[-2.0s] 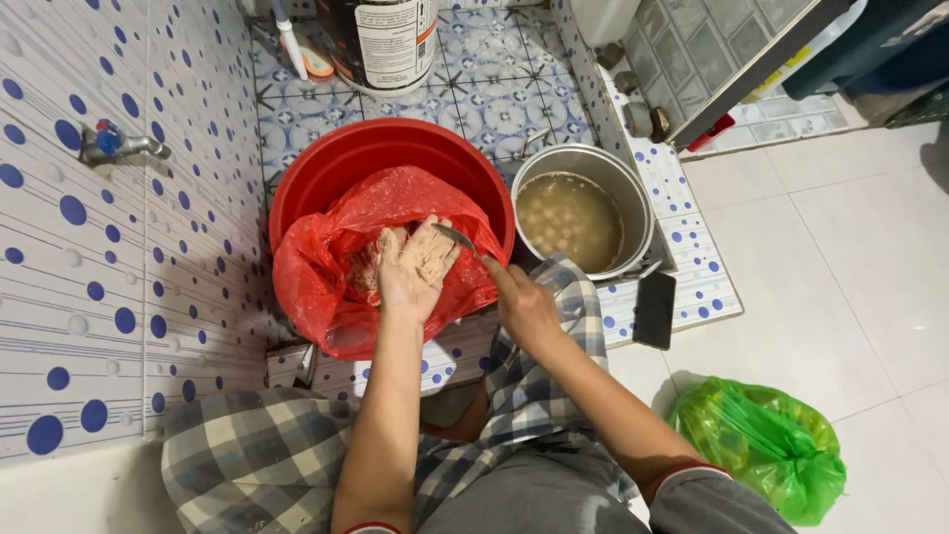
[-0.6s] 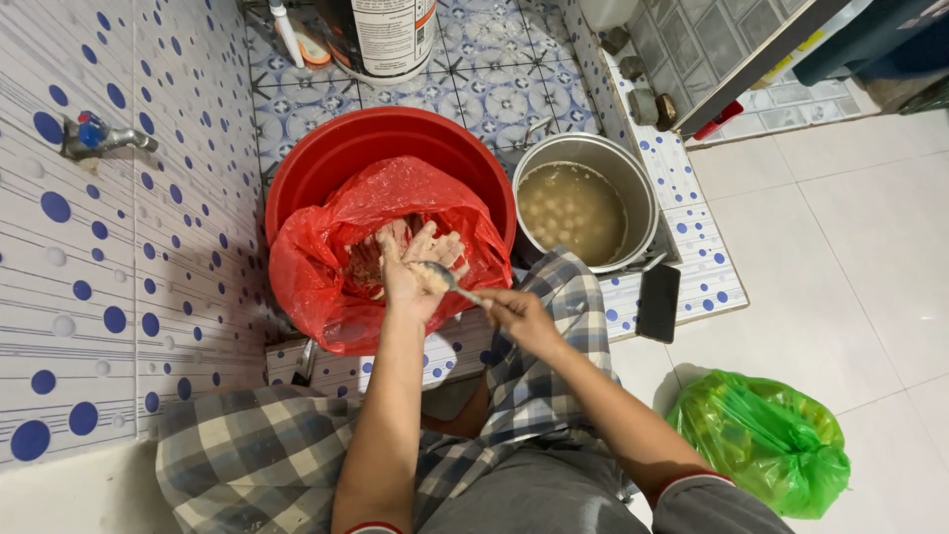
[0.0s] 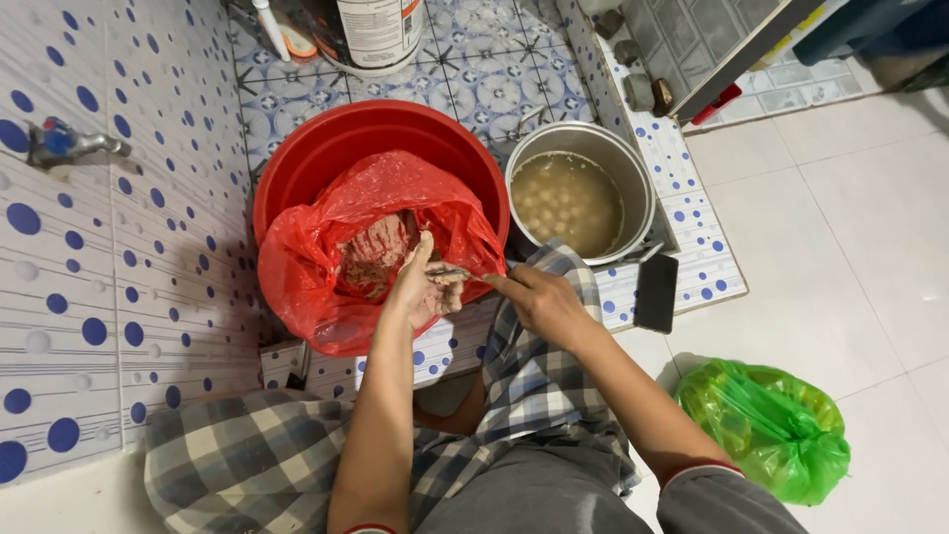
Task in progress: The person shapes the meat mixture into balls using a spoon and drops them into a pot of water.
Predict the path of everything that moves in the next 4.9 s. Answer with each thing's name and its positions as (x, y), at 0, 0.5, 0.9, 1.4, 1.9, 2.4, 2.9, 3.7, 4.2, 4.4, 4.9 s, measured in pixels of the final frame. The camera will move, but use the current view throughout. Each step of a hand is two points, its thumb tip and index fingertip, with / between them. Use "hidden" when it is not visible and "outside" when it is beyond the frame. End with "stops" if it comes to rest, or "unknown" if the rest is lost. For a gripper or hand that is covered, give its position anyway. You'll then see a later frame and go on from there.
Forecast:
metal spoon: (466, 276) (479, 256) (483, 243) (480, 240) (479, 239) (479, 239) (479, 240) (479, 240) (475, 235) (459, 231) (431, 253)
handful of pale meat paste: (440, 285) (409, 266) (400, 255) (404, 254) (402, 259) (402, 255) (406, 260) (407, 261) (408, 252) (410, 254) (407, 269)
left hand: (425, 237)/(440, 253) (387, 229)/(394, 251) (422, 240)/(411, 228) (433, 235)/(426, 256) (431, 250)/(420, 255) (429, 241)/(425, 239) (438, 251)/(426, 261) (436, 254)/(425, 263) (438, 243)/(426, 229) (443, 254)/(429, 241) (431, 261)/(423, 258)
right hand: (508, 284)/(491, 279) (520, 275)/(500, 262) (507, 263)/(499, 251) (503, 260)/(496, 250) (503, 261)/(495, 251) (503, 260)/(495, 250) (502, 261)/(495, 250) (501, 261)/(494, 251) (501, 257)/(493, 247) (493, 258)/(480, 245) (467, 276)/(453, 263)

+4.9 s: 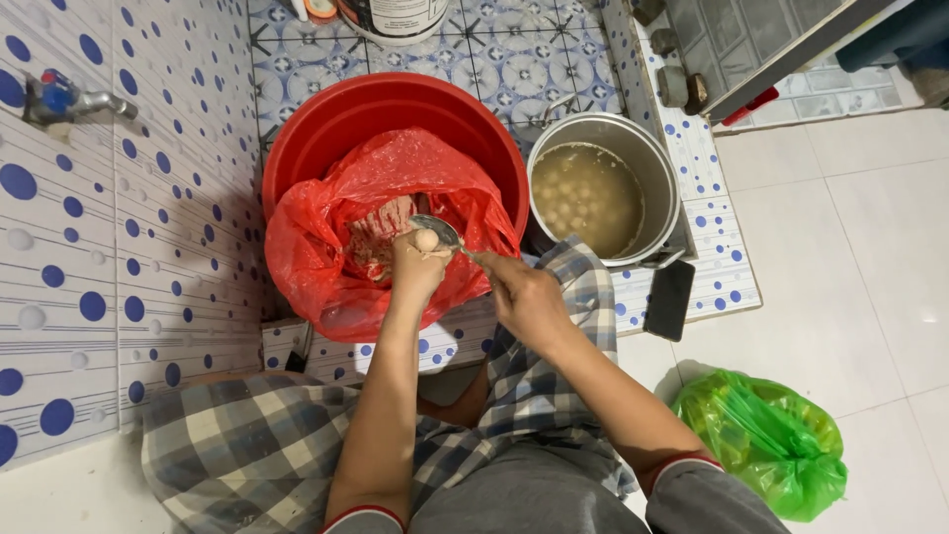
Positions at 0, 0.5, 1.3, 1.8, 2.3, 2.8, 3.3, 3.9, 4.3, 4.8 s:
metal spoon: (457, 245) (493, 245) (623, 218) (603, 198) (614, 198) (611, 196) (610, 198) (620, 198) (619, 197) (616, 187)
handful of pale meat paste: (426, 255) (429, 262) (411, 250) (390, 259) hidden hidden hidden hidden hidden (393, 226)
pale round meatball: (426, 240) (473, 232) (609, 221) hidden hidden hidden hidden hidden hidden hidden
left hand: (451, 248)/(443, 245) (450, 256)/(437, 259) (427, 243)/(415, 240) (406, 261)/(397, 252) (402, 246)/(391, 232) (370, 243)/(364, 243) (362, 248)/(356, 244) (371, 262)/(363, 252) (381, 255)/(376, 241) (392, 199)/(385, 181)
right hand: (492, 272)/(479, 257) (527, 262)/(519, 260) (634, 235)/(636, 235) (611, 222)/(609, 212) (621, 223)/(620, 212) (620, 221)/(618, 210) (618, 224)/(616, 213) (627, 221)/(627, 212) (626, 219)/(625, 211) (623, 212)/(620, 201)

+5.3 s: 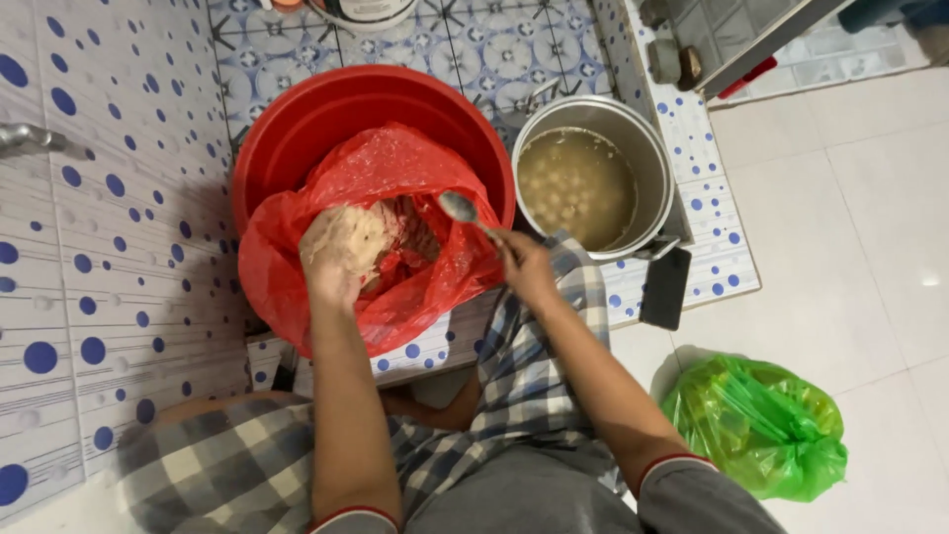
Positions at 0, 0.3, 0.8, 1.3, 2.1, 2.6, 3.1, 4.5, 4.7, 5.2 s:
metal spoon: (474, 221) (485, 216) (484, 216) (482, 214) (481, 216) (481, 216) (480, 216) (487, 207) (460, 211) (401, 226)
handful of pale meat paste: (359, 240) (354, 246) (388, 247) (391, 246) (380, 247) (383, 249) (387, 250) (384, 248) (388, 247) (402, 254)
left hand: (341, 212)/(345, 208) (366, 221)/(350, 213) (391, 218)/(392, 228) (420, 235)/(407, 218) (413, 228)/(399, 217) (407, 226)/(398, 232) (414, 237)/(396, 222) (408, 225)/(403, 222) (424, 235)/(406, 219) (413, 241)/(401, 242)
right hand: (497, 243)/(491, 233) (507, 240)/(499, 229) (505, 240)/(497, 229) (505, 238)/(496, 228) (503, 238)/(495, 227) (503, 239)/(495, 228) (503, 239)/(494, 229) (514, 234)/(504, 222) (493, 238)/(480, 226) (453, 248)/(434, 241)

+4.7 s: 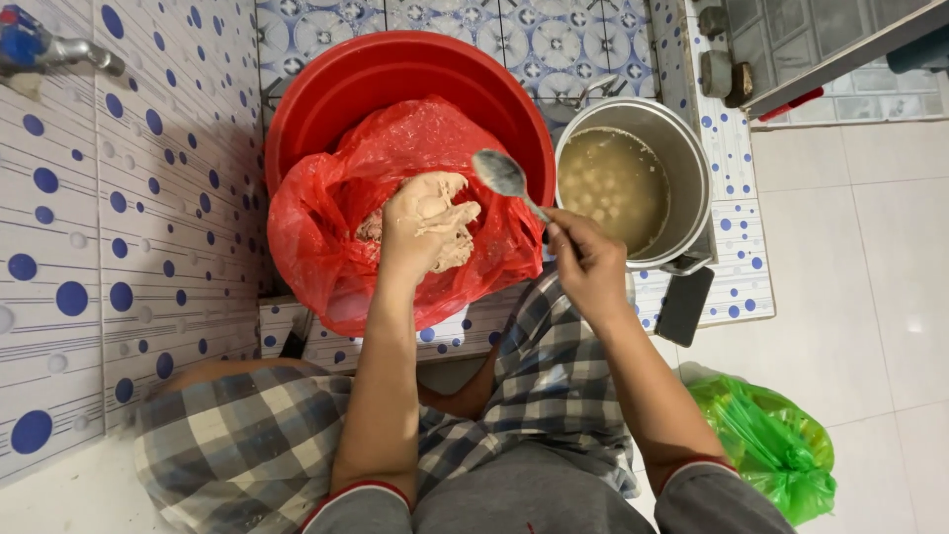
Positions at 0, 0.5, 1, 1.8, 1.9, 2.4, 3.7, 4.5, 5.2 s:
metal spoon: (522, 194) (469, 202) (473, 223) (615, 208) (618, 206) (614, 207) (481, 249) (524, 213) (526, 205)
handful of pale meat paste: (440, 221) (447, 231) (422, 231) (419, 224) (419, 224) (420, 222) (436, 208) (379, 211) (436, 223)
pale round meatball: hidden (430, 206) (444, 213) (601, 201) (603, 199) hidden hidden hidden hidden
left hand: (478, 215)/(462, 195) (461, 219)/(449, 219) (444, 216)/(445, 216) (442, 217)/(431, 219) (440, 216)/(430, 221) (441, 216)/(432, 223) (478, 202)/(457, 181) (375, 176)/(371, 177) (452, 194)/(446, 189)
right hand: (551, 227)/(540, 213) (519, 231)/(501, 222) (511, 246)/(497, 237) (626, 227)/(621, 217) (630, 224)/(623, 215) (627, 222)/(619, 215) (504, 261)/(496, 257) (540, 232)/(533, 227) (537, 221)/(529, 220)

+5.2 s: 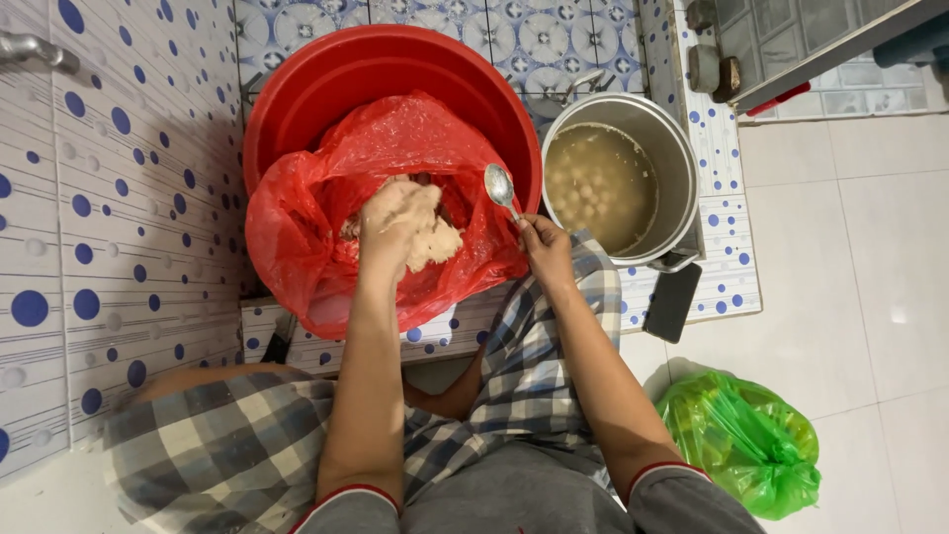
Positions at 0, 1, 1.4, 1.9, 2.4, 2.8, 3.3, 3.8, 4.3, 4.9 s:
metal spoon: (510, 205) (509, 204) (508, 204) (508, 204) (508, 202) (513, 186) (491, 193) (443, 192) (440, 218) (629, 216)
handful of pale meat paste: (417, 225) (422, 228) (412, 221) (417, 227) (411, 222) (417, 226) (406, 219) (410, 226) (392, 227) (398, 210)
pale round meatball: hidden hidden hidden hidden hidden hidden hidden (400, 201) (409, 208) (608, 208)
left hand: (433, 195)/(427, 190) (453, 218)/(439, 196) (442, 202)/(430, 201) (439, 216)/(430, 204) (428, 186)/(430, 199) (438, 220)/(432, 210) (437, 197)/(427, 192) (435, 211)/(428, 213) (417, 210)/(419, 209) (415, 207)/(411, 203)
right hand: (521, 221)/(513, 219) (521, 220)/(514, 219) (521, 221)/(514, 219) (521, 220)/(513, 218) (525, 222)/(519, 216) (531, 209)/(523, 202) (516, 216)/(508, 206) (482, 211)/(468, 205) (468, 233)/(458, 230) (645, 232)/(642, 228)

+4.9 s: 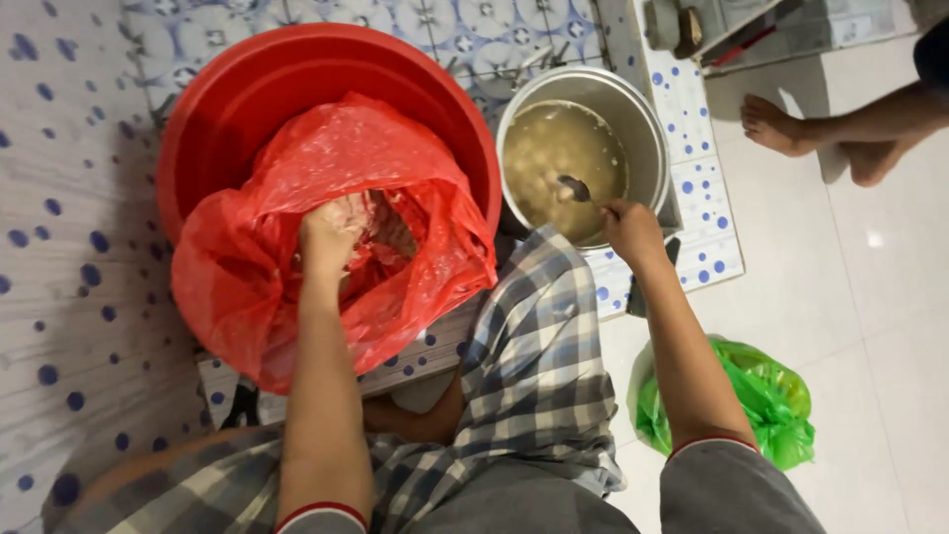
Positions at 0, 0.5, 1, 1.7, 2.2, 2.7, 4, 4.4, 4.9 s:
metal spoon: (587, 199) (585, 193) (529, 200) (458, 224) (456, 218) stops
handful of pale meat paste: (341, 225) (331, 243) (333, 246) (337, 240) (350, 243) (362, 245) (360, 249) stops
left hand: (360, 220)/(354, 215) (342, 254)/(320, 233) (347, 241)/(337, 237) (355, 219)/(342, 212) (330, 208)/(365, 226) (372, 235)/(361, 234) (389, 223)/(375, 209) (393, 241)/(379, 233) (401, 237)/(383, 215)
right hand: (605, 215)/(602, 209) (603, 214)/(599, 209) (552, 225)/(546, 217) (479, 246)/(471, 238) stops

